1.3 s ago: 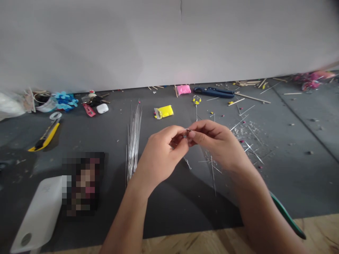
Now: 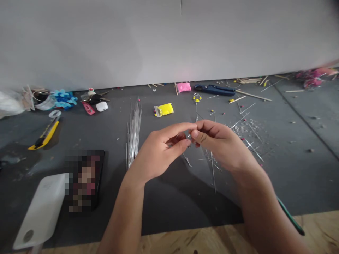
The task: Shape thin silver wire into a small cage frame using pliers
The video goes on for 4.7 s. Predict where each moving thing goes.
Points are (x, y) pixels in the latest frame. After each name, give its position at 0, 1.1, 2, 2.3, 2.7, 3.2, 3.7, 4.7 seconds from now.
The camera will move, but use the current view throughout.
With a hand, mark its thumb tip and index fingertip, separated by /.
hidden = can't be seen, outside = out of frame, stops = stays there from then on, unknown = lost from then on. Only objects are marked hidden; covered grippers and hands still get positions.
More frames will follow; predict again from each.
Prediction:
small silver wire cage frame: (190, 135) (192, 133) (189, 133) (189, 130) (194, 129) (195, 128) (192, 129) (192, 130)
left hand: (190, 142)/(196, 127) (190, 131)/(191, 130) (185, 128)/(184, 130) (184, 124)/(182, 127) (190, 128)/(191, 126) (193, 134)/(196, 124) (186, 132)/(189, 126) (187, 133)/(190, 134)
right hand: (191, 132)/(190, 136) (189, 132)/(188, 134) (190, 129)/(187, 126) (189, 130)/(187, 132) (194, 126)/(194, 129) (196, 121)/(195, 126) (190, 122)/(190, 129) (190, 126)/(190, 131)

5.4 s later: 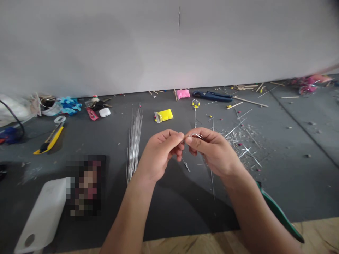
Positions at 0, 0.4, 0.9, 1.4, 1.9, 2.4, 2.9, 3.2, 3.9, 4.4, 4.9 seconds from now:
small silver wire cage frame: (188, 138) (189, 133) (190, 134) (189, 135) (190, 134) (189, 135) (193, 143) (195, 146) (191, 148) (192, 146) (189, 146)
left hand: (182, 134)/(181, 145) (185, 134)/(185, 129) (184, 136)/(189, 131) (184, 136)/(187, 135) (189, 135)/(191, 141) (186, 139)/(189, 137) (186, 142)/(194, 137) (187, 144)/(193, 141) (187, 144)/(188, 142) (184, 141)/(192, 139) (185, 140)/(188, 138)
right hand: (185, 138)/(184, 143) (188, 132)/(188, 134) (189, 132)/(189, 135) (187, 133)/(187, 135) (190, 132)/(189, 135) (190, 132)/(189, 136) (192, 133)/(193, 140) (190, 135)/(192, 142) (187, 135)/(189, 144) stops

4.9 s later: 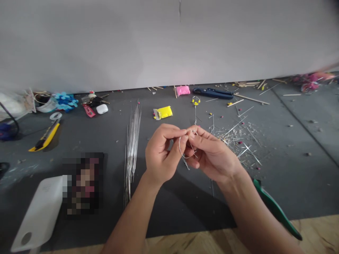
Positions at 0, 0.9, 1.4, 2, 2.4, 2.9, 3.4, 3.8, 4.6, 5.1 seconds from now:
small silver wire cage frame: (188, 145) (189, 134) (190, 131) (190, 132) (189, 146) (187, 143) (183, 126) (187, 127) stops
left hand: (184, 138)/(187, 136) (184, 138)/(187, 137) (186, 135)/(185, 134) (185, 137)/(187, 135) (184, 147)/(185, 155) (180, 147)/(179, 160) (174, 131)/(181, 138) (184, 132)/(184, 137) (179, 129)/(185, 136) (177, 128)/(184, 137)
right hand: (188, 134)/(188, 141) (189, 132)/(189, 138) (190, 132)/(186, 133) (190, 131)/(187, 133) (188, 140)/(187, 144) (186, 141)/(185, 145) (192, 133)/(190, 129) (191, 130)/(191, 131) (199, 126)/(195, 133) (197, 133)/(195, 136)

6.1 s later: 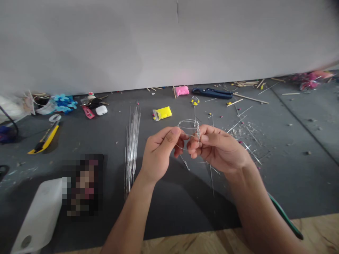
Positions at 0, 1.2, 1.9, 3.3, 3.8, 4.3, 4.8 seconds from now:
small silver wire cage frame: (189, 133) (187, 124) (184, 127) (185, 129) (185, 131) (184, 126) (185, 174)
left hand: (178, 129)/(187, 138) (189, 132)/(191, 139) (181, 130)/(186, 137) (182, 128)/(187, 138) (181, 128)/(187, 138) (179, 126)/(182, 127) (181, 174)/(182, 171)
right hand: (199, 137)/(199, 140) (195, 126)/(194, 123) (195, 129)/(192, 130) (193, 131)/(193, 136) (193, 132)/(192, 136) (194, 128)/(195, 133) (280, 142)/(291, 166)

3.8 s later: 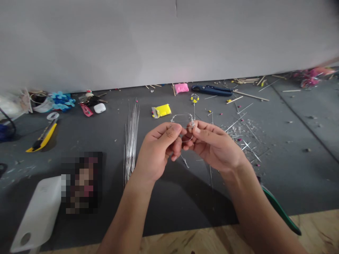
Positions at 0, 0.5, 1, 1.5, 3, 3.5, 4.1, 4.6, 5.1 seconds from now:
small silver wire cage frame: (183, 128) (183, 123) (183, 171) (214, 237) (201, 215) (202, 230) (203, 232) (200, 232) (200, 230)
green-handled pliers: (272, 200) (272, 200) (272, 200) (272, 200) (255, 190) (273, 235) outside outside outside
left hand: (179, 124)/(185, 135) (177, 122)/(180, 124) (179, 171)/(181, 169) (211, 238)/(213, 229) (192, 218)/(193, 214) (192, 229)/(194, 220) (194, 230)/(198, 211) (192, 228)/(197, 209) (192, 226)/(197, 204)
right hand: (192, 129)/(190, 133) (192, 125)/(193, 129) (280, 138)/(290, 163) (218, 247)/(212, 233) (254, 201)/(258, 192) (279, 251)/(255, 224) outside outside outside

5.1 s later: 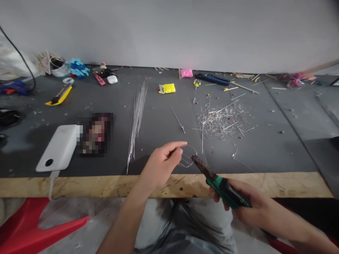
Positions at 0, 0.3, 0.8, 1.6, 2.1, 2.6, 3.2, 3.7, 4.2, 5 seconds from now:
small silver wire cage frame: (187, 157) (185, 157) (186, 157) (188, 156) (188, 153) (187, 153) (186, 153) (186, 149) (185, 145) (183, 145)
green-handled pliers: (226, 190) (226, 191) (223, 192) (224, 190) (220, 187) (217, 190) (215, 190) (213, 184) (211, 182) (211, 180)
left hand: (182, 150)/(187, 145) (179, 148)/(187, 145) (180, 148)/(188, 145) (182, 146)/(189, 143) (187, 146)/(191, 141) (184, 145)/(190, 141) (184, 146)/(185, 143) (185, 146)/(178, 135) (179, 149)/(179, 146) (176, 149)/(177, 153)
right hand: (241, 215)/(218, 202) (241, 217)/(215, 197) (239, 219)/(216, 204) (238, 213)/(218, 201) (233, 211)/(214, 200) (231, 215)/(202, 187) (229, 212)/(207, 199) (223, 201)/(213, 196) (219, 198)/(210, 194) (216, 196)/(208, 192)

